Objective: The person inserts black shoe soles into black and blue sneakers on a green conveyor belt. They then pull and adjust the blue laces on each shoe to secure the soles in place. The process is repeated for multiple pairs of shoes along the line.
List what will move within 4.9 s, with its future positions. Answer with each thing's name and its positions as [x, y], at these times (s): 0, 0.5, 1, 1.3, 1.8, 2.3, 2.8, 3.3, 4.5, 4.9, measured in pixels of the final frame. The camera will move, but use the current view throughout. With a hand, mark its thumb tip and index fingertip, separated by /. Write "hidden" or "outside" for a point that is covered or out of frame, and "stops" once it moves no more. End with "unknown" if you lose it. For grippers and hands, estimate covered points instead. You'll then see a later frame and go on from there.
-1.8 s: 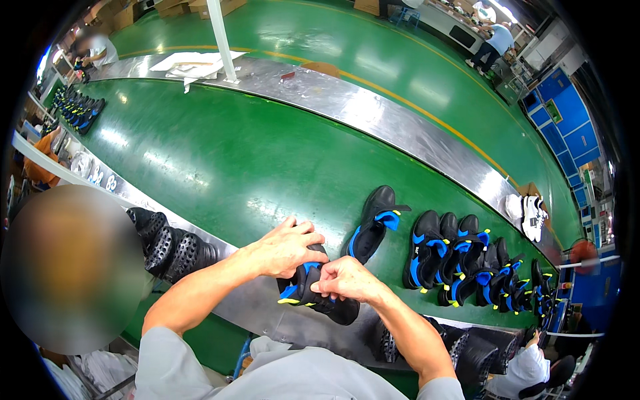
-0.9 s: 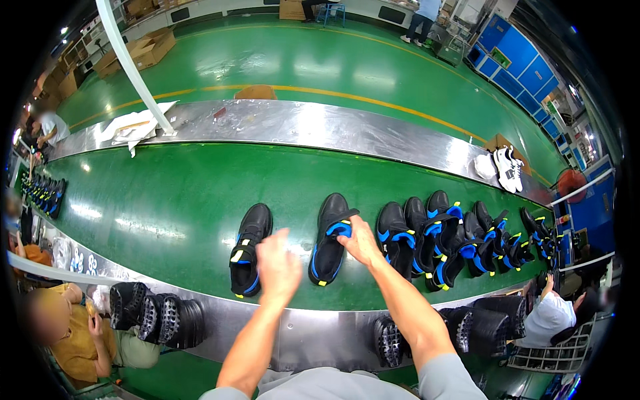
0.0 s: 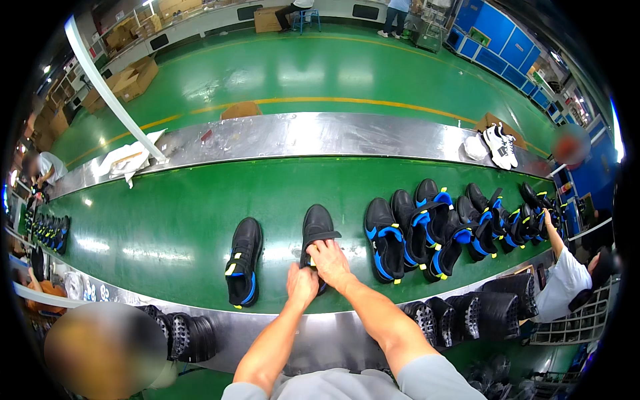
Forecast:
black and blue sneaker: [319, 245] [318, 245] [311, 257] [307, 256] [306, 264] [296, 262] [292, 264] [284, 265] stops
black and blue sneaker: [384, 240] [384, 240] [384, 240] [384, 240] [384, 240] [384, 240] [384, 240] [374, 229] [360, 249] [354, 248]
black and blue sneaker: [448, 247] [448, 247] [448, 247] [448, 247] [448, 247] [448, 247] [448, 247] [451, 240] [383, 246] [383, 246]
left hand: [312, 274]/[310, 273] [318, 264]/[322, 250] [311, 295]/[318, 281] [316, 289]/[310, 283] [303, 292]/[294, 294] [293, 292]/[284, 295] [324, 296]/[319, 292] [379, 280]/[388, 262] [367, 290]/[375, 272] [399, 292]/[407, 283]
right hand: [317, 260]/[311, 250] [321, 270]/[330, 271] [314, 280]/[320, 282] [339, 264]/[334, 272] [313, 255]/[315, 263] [299, 279]/[300, 287] [348, 278]/[357, 281] [438, 271]/[442, 259] [517, 329]/[524, 328] [523, 331]/[530, 326]

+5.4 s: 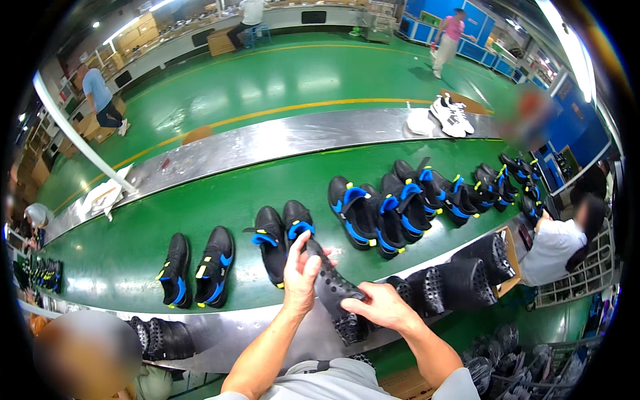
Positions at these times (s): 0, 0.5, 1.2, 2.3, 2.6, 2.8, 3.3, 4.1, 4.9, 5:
black and blue sneaker: [271, 245] [272, 245] [270, 244] [271, 248] [271, 248] [271, 248] [271, 248] [262, 246] [241, 260] [241, 260]
black and blue sneaker: [299, 225] [299, 225] [299, 225] [299, 225] [300, 241] [300, 243] [307, 242] [302, 247] [269, 255] [269, 255]
black perforated shoe insert: [332, 282] [280, 262] hidden hidden hidden hidden hidden hidden hidden hidden
black perforated shoe insert: [502, 256] hidden hidden [504, 255] [478, 223] [366, 264] [313, 251] hidden hidden hidden
left hand: [315, 259]/[306, 233] [281, 242]/[276, 231] [284, 245]/[276, 248] [314, 258]/[310, 258] [309, 240]/[306, 227] [297, 245]/[293, 216] [297, 237]/[299, 231] [293, 268]/[290, 251] [362, 258]/[363, 237] [365, 260]/[365, 241]
right hand: [343, 304]/[354, 302] [288, 280]/[305, 279] [277, 271]/[283, 261] [508, 270]/[516, 269] [484, 250]/[489, 256] [378, 269]/[387, 281] [304, 254]/[319, 255] [312, 264]/[320, 258] [377, 250]/[391, 237] [373, 251]/[385, 240]

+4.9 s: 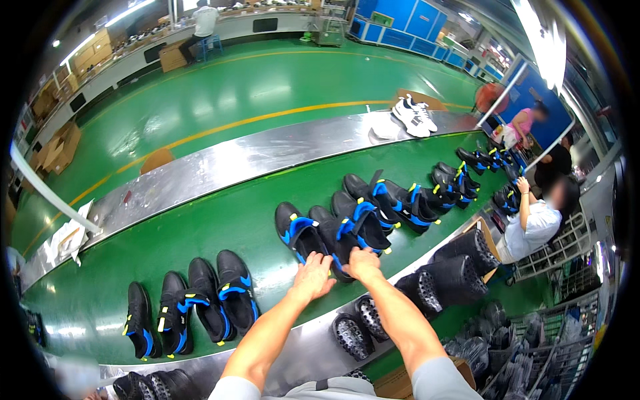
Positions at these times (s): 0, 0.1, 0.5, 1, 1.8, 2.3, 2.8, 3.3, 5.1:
black and blue sneaker: [301, 236] [302, 237] [285, 265] [284, 265] [284, 265] [284, 265] [271, 259] [280, 267] [274, 266]
black and blue sneaker: [335, 241] [334, 241] [311, 254] stops
black perforated shoe insert: hidden hidden [473, 280] [468, 279] [350, 285] [308, 288] hidden hidden hidden
black perforated shoe insert: [484, 248] [484, 248] [484, 248] [484, 248] hidden hidden hidden hidden [311, 267]
left hand: [329, 283]/[326, 261] [332, 284]/[328, 265] [311, 308]/[309, 292] [306, 309]/[310, 304] [351, 280]/[329, 254] [276, 263]/[261, 250] [283, 254]/[277, 252] [279, 260]/[272, 253] [306, 255]/[306, 253]
right hand: [343, 271]/[355, 255] [339, 272]/[349, 258] [324, 285]/[327, 276] [477, 291]/[487, 284] [373, 306]/[378, 299] [320, 298]/[336, 294] [286, 279]/[293, 274] [304, 291]/[306, 282] [307, 267]/[312, 266]

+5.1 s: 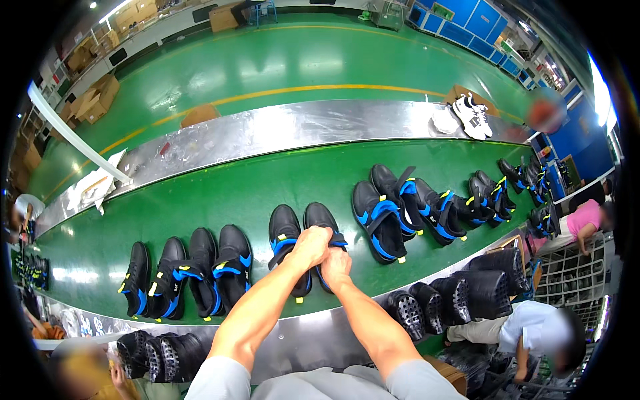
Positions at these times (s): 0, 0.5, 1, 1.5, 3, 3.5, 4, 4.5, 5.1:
black and blue sneaker: [287, 248] [287, 248] [298, 253] [298, 255] [285, 260] [275, 271] [271, 268] [267, 273] [263, 278]
left hand: [323, 242]/[324, 240] [296, 284]/[288, 275] [290, 272]/[282, 247] [288, 273]/[280, 258] [296, 308]/[298, 300] [266, 290]/[263, 267] [246, 288]/[255, 263] [243, 287]/[251, 262] [241, 293]/[247, 265]
right hand: [322, 254]/[328, 253] [336, 261]/[348, 248] [332, 259]/[338, 244] [300, 266]/[291, 262] [305, 249]/[305, 242] [283, 274]/[284, 260] [279, 288]/[278, 275] [273, 296]/[269, 283] [273, 304]/[261, 287]

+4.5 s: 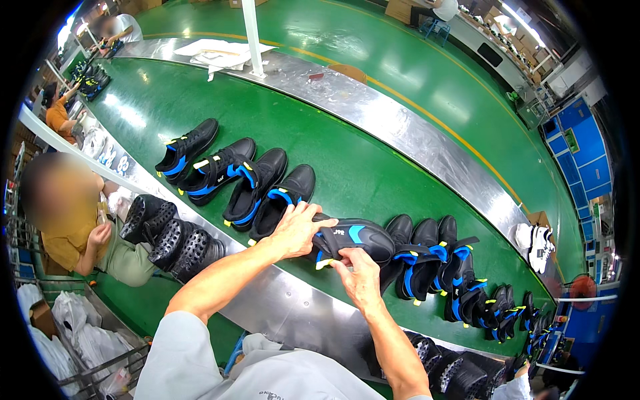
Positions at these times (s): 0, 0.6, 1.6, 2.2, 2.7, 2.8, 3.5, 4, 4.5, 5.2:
black and blue sneaker: [350, 243] [347, 245] [325, 232] [330, 232] stops
black and blue sneaker: [396, 243] [396, 243] [396, 243] [378, 248] [376, 244] [377, 245] [379, 244] [366, 246] stops
left hand: [308, 237]/[333, 223] [305, 240]/[332, 223] [305, 250]/[296, 246] [360, 250]/[361, 234] [360, 254]/[362, 242] [361, 254]/[360, 244] [373, 263]/[386, 250] [353, 281]/[363, 272] [350, 279]/[345, 275] [343, 281]/[342, 274]
right hand: [335, 264]/[341, 252] [330, 270]/[334, 249] [322, 249]/[326, 243] [386, 261]/[383, 245] [378, 259]/[376, 244] [377, 258]/[376, 245] [365, 269]/[373, 271] [357, 273]/[357, 278] [386, 246]/[379, 255] [358, 271]/[352, 279]

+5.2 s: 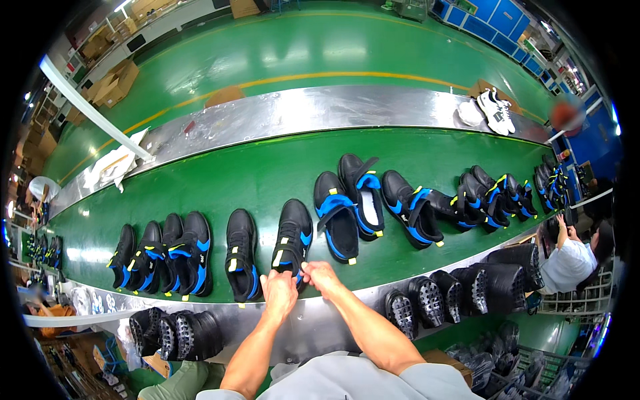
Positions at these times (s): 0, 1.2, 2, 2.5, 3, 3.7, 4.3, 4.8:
black and blue sneaker: [291, 244] [289, 244] [272, 244] [272, 245] [268, 248] stops
pair of black and blue sneakers: [349, 207] [460, 171] [545, 265] [540, 261] stops
black and blue sneaker: [411, 208] [411, 208] [411, 208] [411, 208] [411, 208] [346, 228] [376, 224] [376, 224]
black and blue sneaker: [449, 207] [449, 207] [449, 207] [449, 207] [449, 207] [390, 207] [399, 228] [399, 228]
left hand: [295, 281]/[291, 276] [281, 292]/[288, 275] [269, 289]/[273, 271] [270, 294]/[272, 276] [381, 262]/[380, 251] [347, 274]/[355, 260] [349, 271]/[354, 265] [382, 271]/[387, 268]
right hand: [302, 264]/[304, 273] [479, 196]/[486, 197] [551, 266]/[548, 272] [535, 266]/[538, 270] [545, 245]/[548, 251] [389, 228]/[395, 225] [546, 273]/[552, 270] [520, 302]/[525, 298]

